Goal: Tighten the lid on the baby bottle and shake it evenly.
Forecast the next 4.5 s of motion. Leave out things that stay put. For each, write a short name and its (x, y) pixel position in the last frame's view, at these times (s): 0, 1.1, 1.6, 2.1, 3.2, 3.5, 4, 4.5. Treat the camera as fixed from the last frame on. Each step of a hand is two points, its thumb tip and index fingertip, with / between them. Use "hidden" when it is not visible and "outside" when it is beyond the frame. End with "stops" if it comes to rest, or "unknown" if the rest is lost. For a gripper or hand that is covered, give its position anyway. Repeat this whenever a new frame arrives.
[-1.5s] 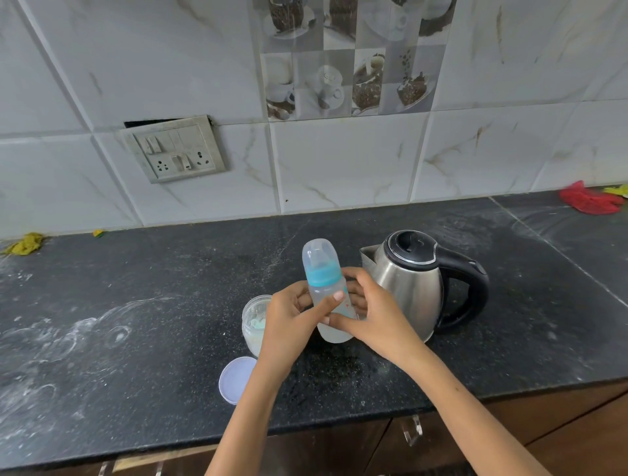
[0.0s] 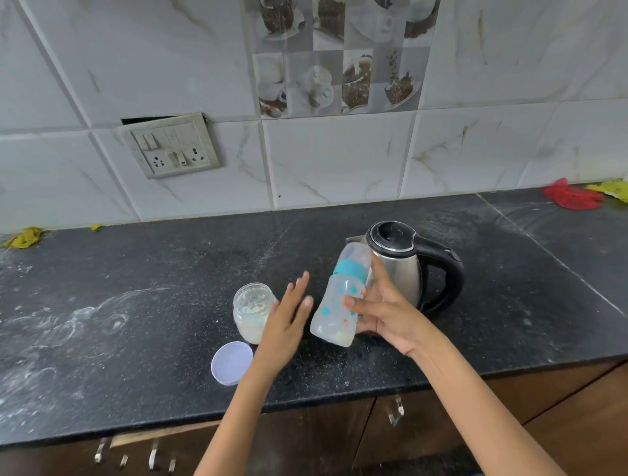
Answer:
baby bottle with blue collar: (342, 294) (338, 347) (361, 322) (370, 324) (355, 337) (369, 318) (355, 332) (352, 339)
left hand: (312, 309)/(308, 279) (323, 371)/(312, 343) stops
right hand: (338, 309)/(347, 254) (350, 334)/(354, 297) (357, 326)/(366, 294) (371, 322)/(381, 295) (351, 332)/(346, 309) (365, 311)/(384, 279) (370, 317)/(380, 286) (356, 327)/(374, 288)

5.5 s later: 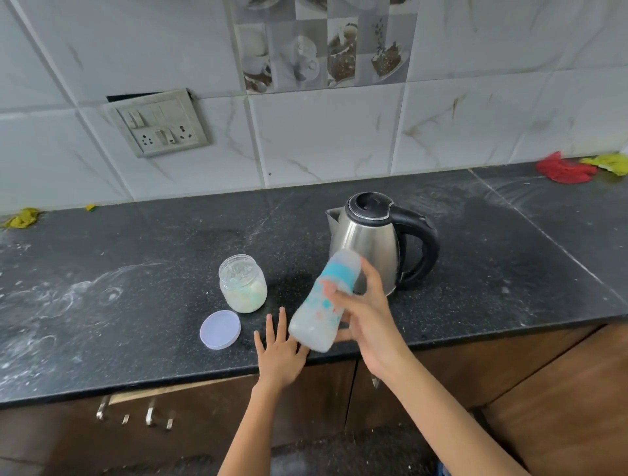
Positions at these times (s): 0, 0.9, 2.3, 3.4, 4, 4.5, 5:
baby bottle with blue collar: (326, 300) (319, 303) (344, 293) (322, 316) (316, 316) (327, 299) (366, 294)
right hand: (325, 285)/(345, 257) (329, 279)/(328, 266) (337, 293)/(359, 261) (319, 309)/(334, 270) (314, 307)/(327, 266) (331, 292)/(329, 259) (380, 275)/(323, 262)

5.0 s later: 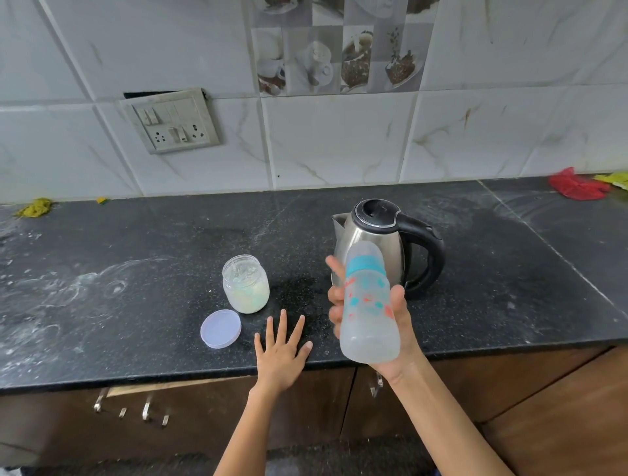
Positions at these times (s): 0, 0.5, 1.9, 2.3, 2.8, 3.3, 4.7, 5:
baby bottle with blue collar: (368, 302) (328, 320) (341, 291) (331, 287) (298, 325) (333, 289) (328, 315) (349, 287)
right hand: (383, 283)/(327, 267) (337, 297)/(332, 283) (342, 285)/(360, 257) (324, 290)/(341, 259) (296, 323)/(315, 272) (327, 295)/(343, 260) (345, 294)/(330, 286) (358, 280)/(319, 292)

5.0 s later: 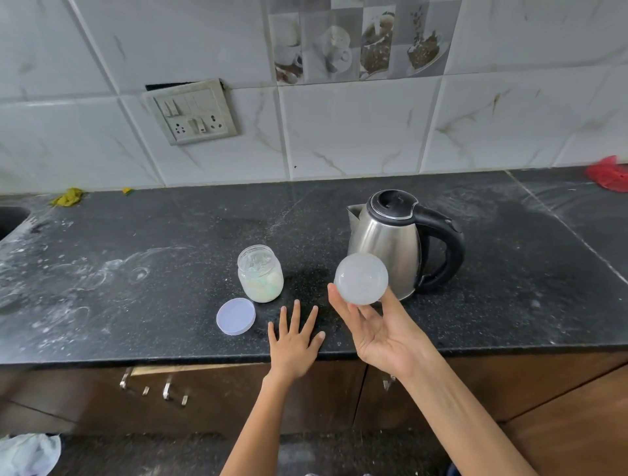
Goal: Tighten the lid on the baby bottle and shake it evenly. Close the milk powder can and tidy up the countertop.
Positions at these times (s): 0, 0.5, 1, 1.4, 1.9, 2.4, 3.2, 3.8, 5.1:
baby bottle with blue collar: (361, 280) (381, 291) (345, 297) (334, 306) (354, 279) (355, 296) (340, 300) stops
round lavender lid: (235, 316) (235, 316) (235, 316) (235, 316) (235, 316) (235, 316) (221, 311) (216, 290) (239, 257)
glass jar of milk powder: (260, 274) (260, 274) (260, 274) (260, 274) (260, 274) (260, 274) (260, 274) (260, 274) (250, 283)
left hand: (321, 329)/(313, 303) (320, 330)/(313, 304) (317, 336)/(309, 309) (317, 335)/(302, 306) (320, 332)/(306, 306) (320, 330)/(313, 304) (265, 323)/(255, 306) (252, 314)/(232, 296) (267, 286)/(245, 257)
right hand: (370, 272)/(331, 284) (371, 280)/(370, 269) (342, 294)/(360, 256) (334, 295)/(348, 262) (347, 275)/(361, 253) (337, 306)/(378, 263) (299, 327)/(298, 317) (264, 292)/(263, 295) (253, 280)/(243, 245)

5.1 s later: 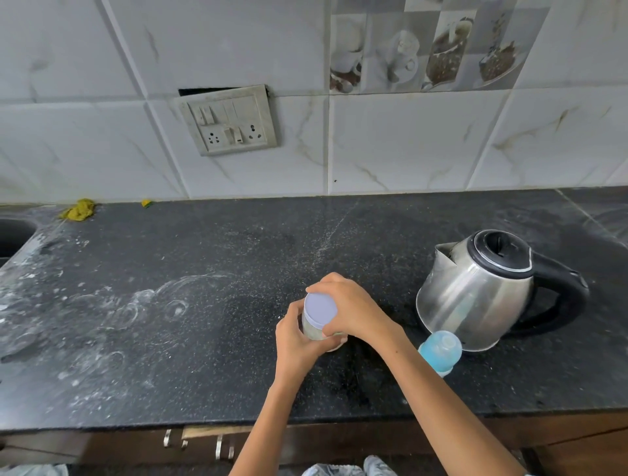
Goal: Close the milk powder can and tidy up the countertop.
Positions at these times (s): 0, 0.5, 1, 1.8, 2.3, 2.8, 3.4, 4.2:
baby bottle with blue collar: (440, 355) (440, 355) (440, 355) (440, 355) (440, 355) (440, 355) (415, 342) (402, 319)
glass jar of milk powder: (319, 330) (317, 328) (318, 330) (320, 329) (313, 328) (327, 329) (338, 331) (338, 331)
left hand: (346, 339)/(317, 303) (343, 341)/(316, 304) (342, 340)/(315, 304) (341, 336)/(314, 302) (330, 330)/(316, 306) (346, 335)/(300, 288) (336, 325)/(336, 307) (329, 311)/(322, 281)
right hand: (328, 330)/(309, 286) (301, 321)/(324, 282) (307, 320)/(318, 285) (317, 318)/(334, 289) (306, 323)/(311, 288) (354, 319)/(354, 292) (421, 339)/(401, 308) (401, 301)/(399, 266)

